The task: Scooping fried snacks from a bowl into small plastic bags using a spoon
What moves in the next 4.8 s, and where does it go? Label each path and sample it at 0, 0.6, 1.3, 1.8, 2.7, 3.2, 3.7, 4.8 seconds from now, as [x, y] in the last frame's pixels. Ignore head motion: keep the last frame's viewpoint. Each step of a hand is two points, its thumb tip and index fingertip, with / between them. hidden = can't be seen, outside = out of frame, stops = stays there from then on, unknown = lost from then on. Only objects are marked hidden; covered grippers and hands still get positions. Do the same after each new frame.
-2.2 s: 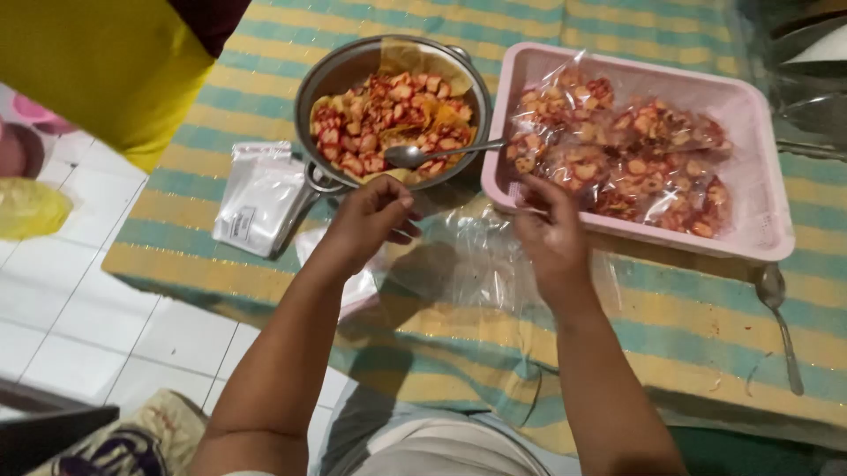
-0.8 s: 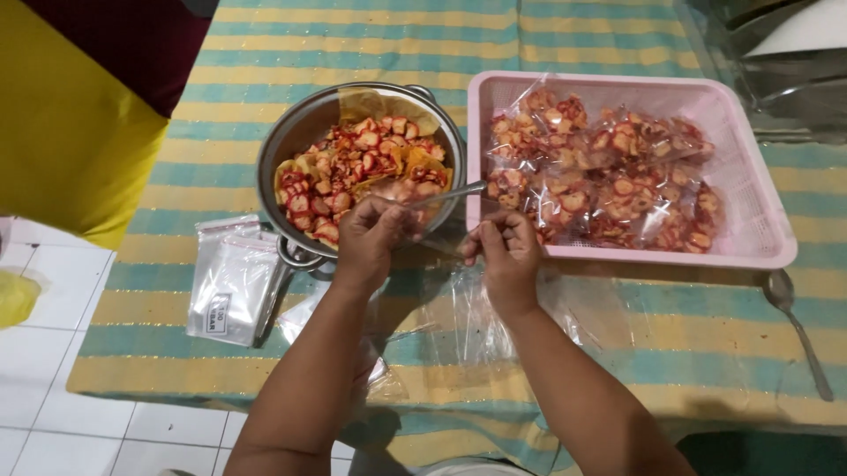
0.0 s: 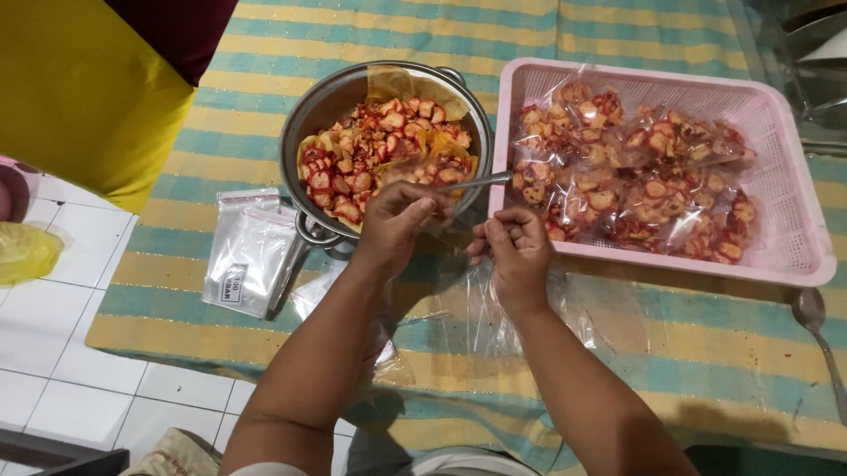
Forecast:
small clear plastic bag: [437, 209] [434, 205] [434, 195] [425, 198] [267, 154] [259, 156] [256, 158] [274, 150]
metal serving spoon: [461, 185] [461, 185] [461, 185] [461, 185] [461, 185] [438, 190] [331, 144] [394, 192]
left hand: [431, 199]/[434, 196] [427, 198]/[425, 208] [427, 196]/[426, 181] [383, 177]/[382, 187] [233, 161]/[254, 155] [230, 166]/[248, 162] [228, 167]/[248, 164] [231, 161]/[253, 161]
right hand: [493, 222]/[503, 217] [493, 222]/[499, 218] [495, 222]/[499, 218] [495, 222]/[497, 217] [566, 182]/[572, 169] [460, 189]/[472, 185] [407, 174]/[373, 147] [426, 212]/[408, 193]

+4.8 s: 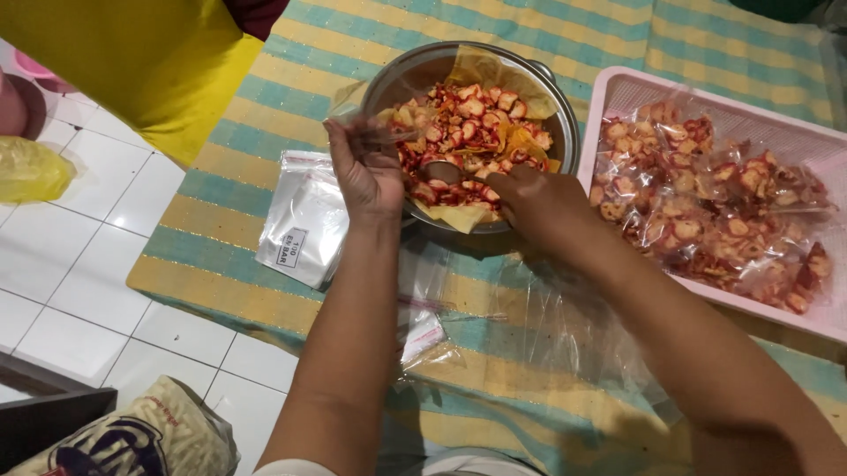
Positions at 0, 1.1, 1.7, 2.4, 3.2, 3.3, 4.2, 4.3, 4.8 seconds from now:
small clear plastic bag: [371, 116] [376, 116] [393, 114] [406, 114] [415, 120] [417, 119] stops
metal serving spoon: [476, 182] [507, 162] [497, 191] [555, 162] [488, 113] [488, 104] [553, 158] [549, 160] [540, 184]
left hand: [326, 120]/[346, 125] [333, 115]/[354, 127] [347, 114]/[365, 127] [376, 113]/[382, 118] [388, 114]/[392, 115] [387, 113]/[393, 116] [373, 108]/[380, 119] stops
right hand: [509, 209]/[493, 186] [540, 188]/[528, 177] [512, 199]/[503, 196] [596, 173]/[583, 172] [531, 103]/[514, 114] [523, 95]/[500, 107] [584, 180]/[578, 176] [581, 191]/[571, 179] [558, 190]/[545, 184]

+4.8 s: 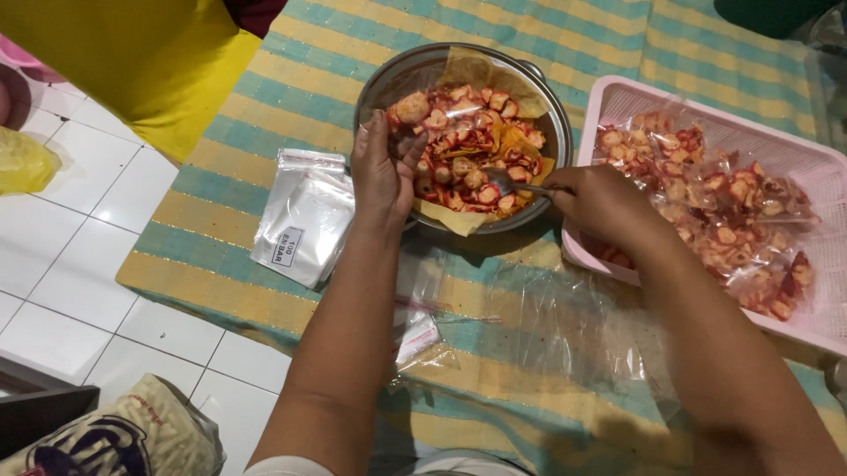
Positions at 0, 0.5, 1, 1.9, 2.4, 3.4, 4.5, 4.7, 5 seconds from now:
small clear plastic bag: [423, 119] [423, 118] [426, 117] [425, 117] [428, 118] [441, 114] [445, 129] [438, 126] [430, 128]
metal serving spoon: [536, 189] [523, 193] [524, 184] [514, 199] [584, 152] [513, 83] [538, 87] [594, 94] [535, 194]
left hand: [375, 110]/[382, 122] [375, 111]/[383, 120] [375, 109]/[385, 118] [377, 109]/[385, 117] [393, 113]/[390, 114] [411, 117]/[433, 106] [448, 144]/[443, 105] [440, 139]/[434, 111] [429, 131]/[422, 112]
right hand: [556, 196]/[543, 189] [555, 202]/[543, 197] [543, 199]/[534, 191] [542, 201]/[530, 196] [621, 156]/[603, 154] [546, 87]/[546, 97] [594, 107]/[578, 107] [641, 120]/[627, 128] [554, 209]/[547, 206]

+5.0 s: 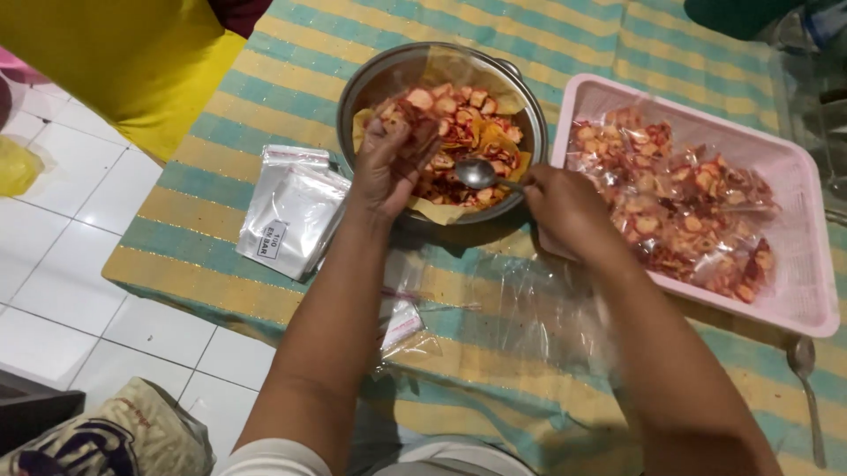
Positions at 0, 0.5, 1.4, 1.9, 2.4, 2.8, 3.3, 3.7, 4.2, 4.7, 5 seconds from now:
small clear plastic bag: [406, 122] [383, 108] [404, 225] [411, 229] [415, 231] [398, 228] [400, 228] [415, 228] [495, 241] [543, 247] [540, 245]
metal serving spoon: [510, 184] [526, 193] [525, 194] [534, 140] [519, 143] [510, 173] [506, 182] stops
left hand: [405, 124]/[398, 106] [373, 107]/[364, 90] [388, 242]/[389, 222] [398, 250]/[396, 227] [401, 256]/[400, 231] [387, 253]/[383, 225] [387, 253]/[383, 230] [408, 252]/[398, 218] [481, 258]/[475, 215] [542, 246]/[539, 221] [532, 226]/[519, 219]
right hand: [527, 198]/[522, 196] [568, 211]/[567, 194] [539, 222]/[547, 217] [558, 171]/[541, 147] [563, 169]/[540, 151] [554, 179]/[548, 174] [541, 196]/[544, 193] [503, 236]/[496, 198] [550, 232]/[547, 228] [584, 231]/[582, 229] [584, 233]/[583, 221]

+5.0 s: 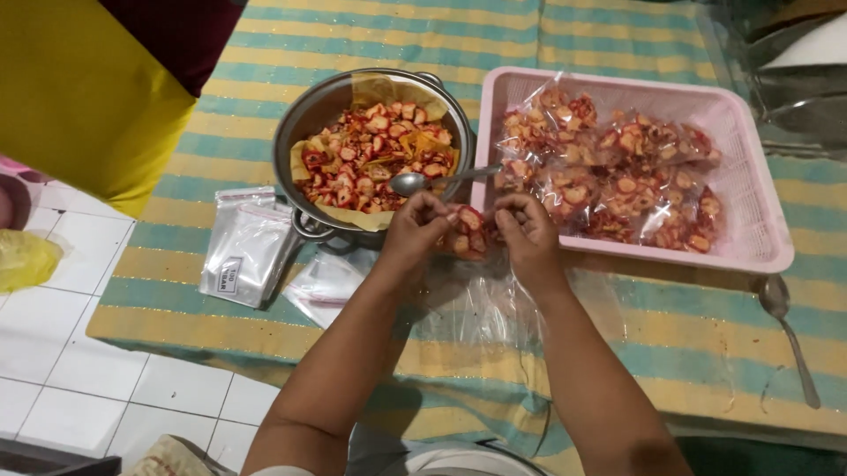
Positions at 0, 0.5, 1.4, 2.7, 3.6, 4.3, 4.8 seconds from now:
small clear plastic bag: [467, 231] [467, 243] [464, 262] [470, 247] [469, 252] [471, 252] [472, 238]
left hand: [456, 215]/[444, 211] [454, 225]/[443, 220] [453, 238]/[449, 232] [450, 229]/[446, 222] [442, 229]/[442, 231] [444, 228]/[442, 233] [440, 224]/[431, 214]
right hand: [503, 211]/[503, 201] [486, 223]/[486, 212] [550, 193]/[543, 197] [493, 232]/[493, 222] [499, 237]/[499, 235] [495, 235]/[504, 244] [509, 230]/[503, 240]

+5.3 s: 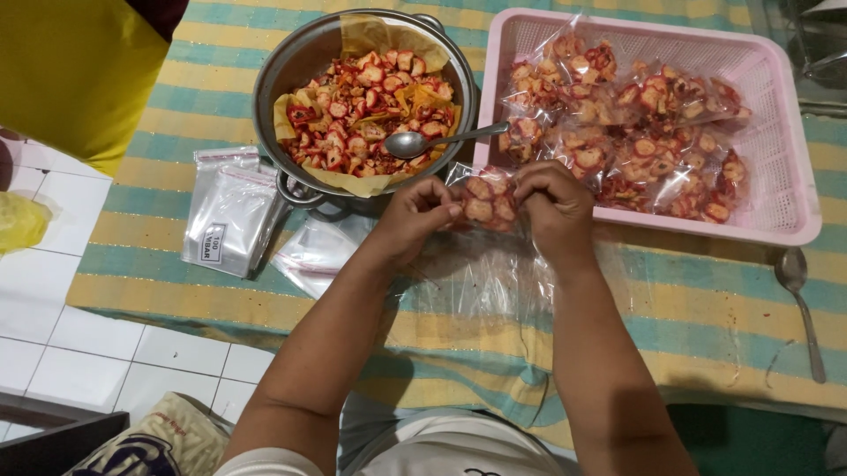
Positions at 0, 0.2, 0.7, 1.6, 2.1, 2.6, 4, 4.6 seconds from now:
small clear plastic bag: [484, 200] [484, 197] [469, 180] [471, 184] [473, 189] [476, 189] hidden hidden
left hand: [464, 206]/[453, 205] [458, 208]/[445, 206] [448, 193]/[436, 195] [448, 197]/[431, 166] [449, 200]/[440, 169] [444, 198]/[440, 169] [352, 184]/[380, 160] [264, 186]/[295, 159]
right hand: [525, 188]/[519, 197] [526, 182]/[514, 181] [496, 188]/[509, 195] [513, 179]/[521, 152] [486, 198]/[501, 162] [497, 196]/[505, 163] [601, 154]/[617, 135] [420, 191]/[419, 180]

